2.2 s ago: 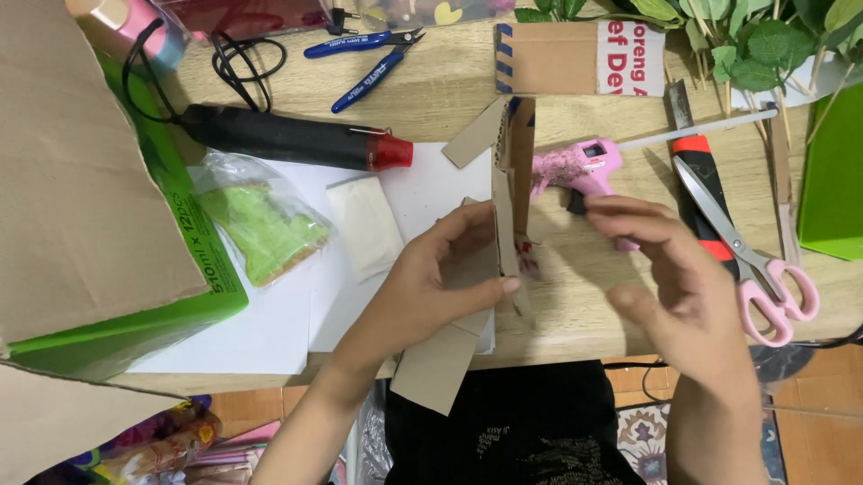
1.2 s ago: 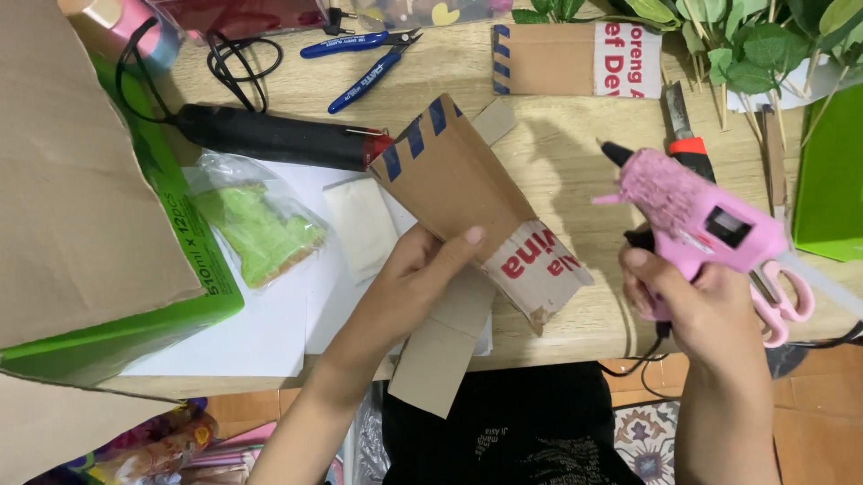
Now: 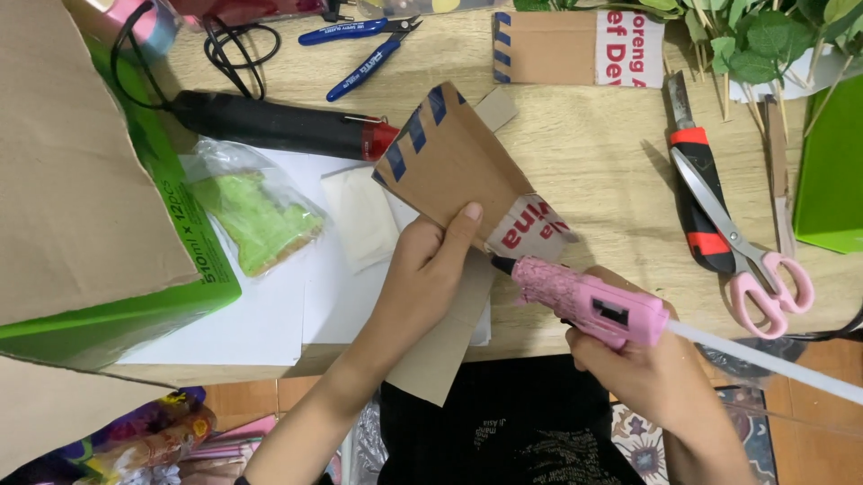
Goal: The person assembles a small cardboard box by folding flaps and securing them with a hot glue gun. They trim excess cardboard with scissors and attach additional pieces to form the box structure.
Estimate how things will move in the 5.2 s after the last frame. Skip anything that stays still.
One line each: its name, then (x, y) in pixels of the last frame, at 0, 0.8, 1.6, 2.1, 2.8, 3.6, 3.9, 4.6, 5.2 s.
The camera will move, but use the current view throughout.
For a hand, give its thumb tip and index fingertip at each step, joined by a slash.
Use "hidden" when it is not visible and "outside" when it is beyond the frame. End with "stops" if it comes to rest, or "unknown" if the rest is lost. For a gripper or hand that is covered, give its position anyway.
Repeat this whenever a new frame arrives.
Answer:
pink hot glue gun: (593, 303) (609, 292) (655, 266) (667, 265) (622, 200) (624, 191) stops
folded cardboard piece with blue stripes and red lettering: (469, 182) (469, 182) (472, 189) (466, 184) (470, 185) (481, 191) (503, 196) (543, 196) (534, 195)
left hand: (476, 208)/(485, 232) (475, 207)/(479, 239) (480, 206)/(499, 222) (471, 202)/(493, 200) (469, 197)/(489, 196) (479, 207)/(499, 210) (503, 239)/(531, 208) (523, 263)/(521, 181) (522, 257)/(512, 187)
right hand: (579, 346)/(591, 346) (587, 331)/(587, 326) (621, 304)/(607, 297) (639, 308)/(629, 294) (606, 242)/(612, 216) (524, 287)/(564, 219) (543, 280)/(564, 215) (573, 272)/(576, 206) (579, 266)/(573, 215)

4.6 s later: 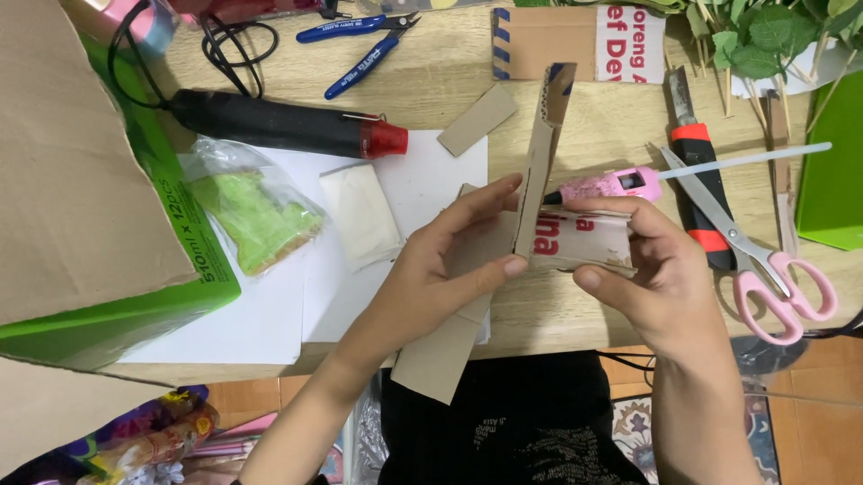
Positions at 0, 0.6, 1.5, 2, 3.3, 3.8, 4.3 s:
folded cardboard piece with blue stripes and red lettering: (541, 195) (532, 194) (552, 193) (572, 184) (560, 183) (576, 195) (590, 208)
left hand: (521, 263)/(518, 179) (520, 257)/(510, 186) (523, 263)/(522, 193) (536, 255)/(526, 188) (536, 266)/(527, 197) (542, 276)/(538, 208) (543, 284)/(549, 214)
right hand: (572, 271)/(575, 205) (578, 266)/(571, 214) (576, 262)/(555, 209) (561, 257)/(556, 250) (589, 249)/(585, 207) (562, 225)/(536, 215) (582, 231)/(623, 255)

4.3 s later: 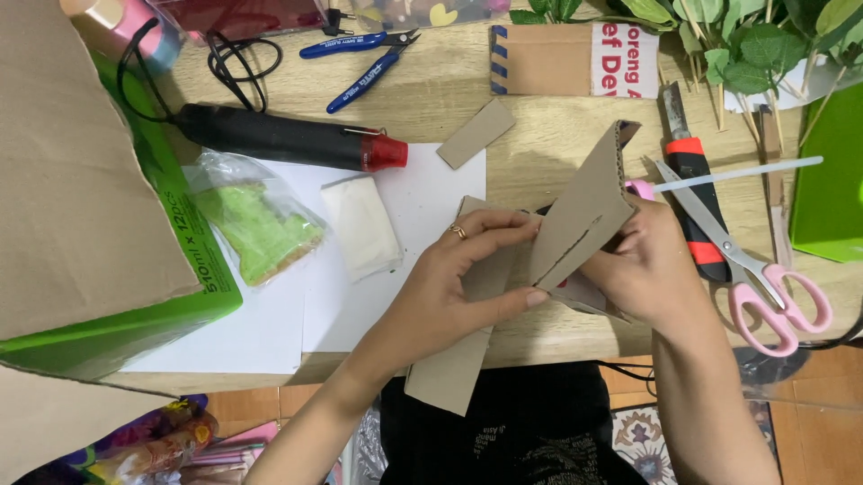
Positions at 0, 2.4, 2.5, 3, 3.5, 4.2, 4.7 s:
folded cardboard piece with blue stripes and red lettering: (583, 222) (319, 317) (312, 313) (337, 297) (344, 301) stops
long open cardboard box body: (453, 350) (394, 255) (385, 260) (382, 267) (379, 265) (393, 246) (388, 244)
left hand: (537, 297)/(543, 228) (354, 358)/(305, 310) (343, 346)/(301, 294) (347, 335)/(310, 279) (331, 334)/(320, 295) (350, 334)/(320, 277) (348, 341)/(318, 269)
right hand: (576, 244)/(615, 267) (499, 189)/(482, 178) (499, 189)/(480, 178) (498, 188)/(478, 175) (498, 190)/(477, 166) (390, 323)/(383, 323) (390, 320)/(383, 323)

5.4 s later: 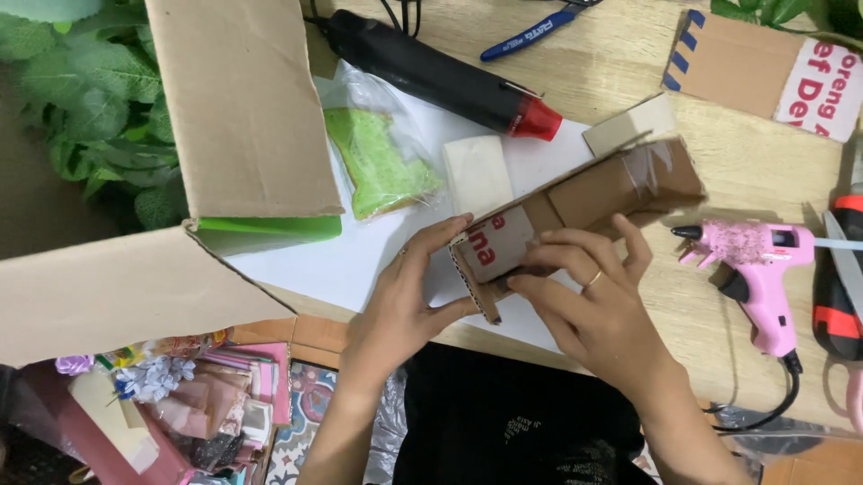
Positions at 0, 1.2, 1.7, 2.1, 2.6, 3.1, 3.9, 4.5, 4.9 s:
folded cardboard piece with blue stripes and red lettering: (481, 264) (577, 269) (577, 269) (582, 270) (720, 323) (804, 343) (789, 313) (805, 313) (811, 312)
long open cardboard box body: (587, 205) (606, 157) (606, 157) (613, 159) (645, 198) (663, 293) (651, 305) (660, 304) (660, 305)
left hand: (486, 305)/(463, 222) (530, 280)/(537, 246) (526, 275)/(537, 246) (537, 280)/(546, 256) (622, 325)/(633, 299) (623, 270)/(603, 174) (592, 275)/(577, 206) (590, 273)/(570, 203) (593, 277)/(569, 207)
right hand: (526, 279)/(516, 287) (626, 294)/(614, 297) (622, 298)/(617, 289) (619, 301)/(617, 291) (632, 326)/(778, 276) (745, 370)/(861, 257) (816, 371)/(756, 374) (829, 361)/(780, 358) (833, 361)/(794, 317)

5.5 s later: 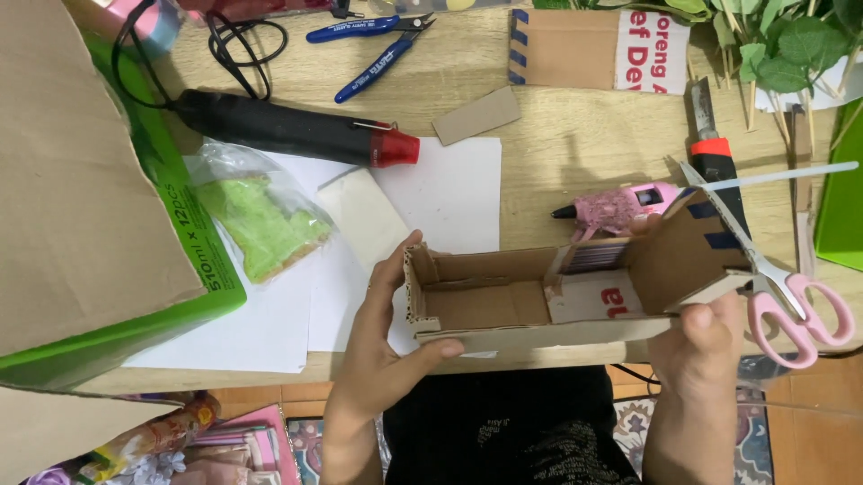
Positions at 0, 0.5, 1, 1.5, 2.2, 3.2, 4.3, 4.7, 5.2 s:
pink hot glue gun: (627, 210) (627, 210) (627, 210) (627, 210) (649, 212) (703, 376) (736, 345) (743, 319) (742, 323)
folded cardboard piece with blue stripes and red lettering: (667, 269) (749, 258) (723, 253) (634, 282) (569, 263) (584, 258) (575, 251) (604, 264) (621, 218)
long open cardboard box body: (519, 303) (499, 295) (411, 244) (421, 241) stops
left hand: (461, 340)/(417, 238) (446, 345)/(412, 256) (381, 308)/(311, 242) (574, 387)/(515, 279) (553, 320)/(506, 235) (596, 330)/(526, 252) (579, 318)/(520, 236) (591, 334)/(557, 244) (645, 318)/(608, 241)
right hand: (691, 308)/(665, 225) (824, 309)/(771, 194) (780, 286)/(758, 190) (665, 327)/(669, 225) (653, 274)/(667, 232) (638, 391)/(634, 340) (678, 369)/(686, 336) (662, 337)/(679, 280) (646, 318)/(676, 315)

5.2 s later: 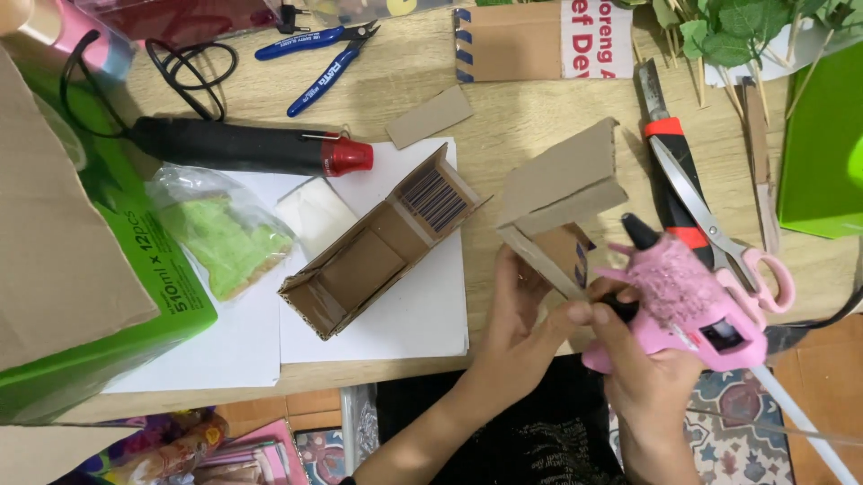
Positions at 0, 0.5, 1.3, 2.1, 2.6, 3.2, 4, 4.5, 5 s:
pink hot glue gun: (685, 303) (733, 316) (717, 296) (638, 200) (599, 207) stops
folded cardboard piece with blue stripes and red lettering: (556, 209) (543, 226) (545, 237) (531, 252) (526, 254) (541, 212) (486, 160) (478, 182) (482, 184)
long open cardboard box body: (382, 245) (382, 245) (382, 245) (382, 245) (382, 245) (382, 245) (389, 221) (407, 236) (408, 235)
left hand: (583, 306)/(549, 233) (478, 245)/(572, 251) (484, 248)/(565, 268) (520, 321)/(561, 267) (553, 320)/(546, 232) (553, 326)/(543, 233) (373, 251)/(375, 238) (395, 259)/(367, 212) (394, 259)/(382, 215)
right hand: (601, 306)/(629, 301) (657, 329)/(734, 265) (649, 317)/(656, 307) (642, 225)/(640, 244) (649, 269)/(653, 229) (607, 299)/(627, 198) (558, 197)/(547, 68) (543, 202)/(507, 93) (539, 202)/(503, 105)

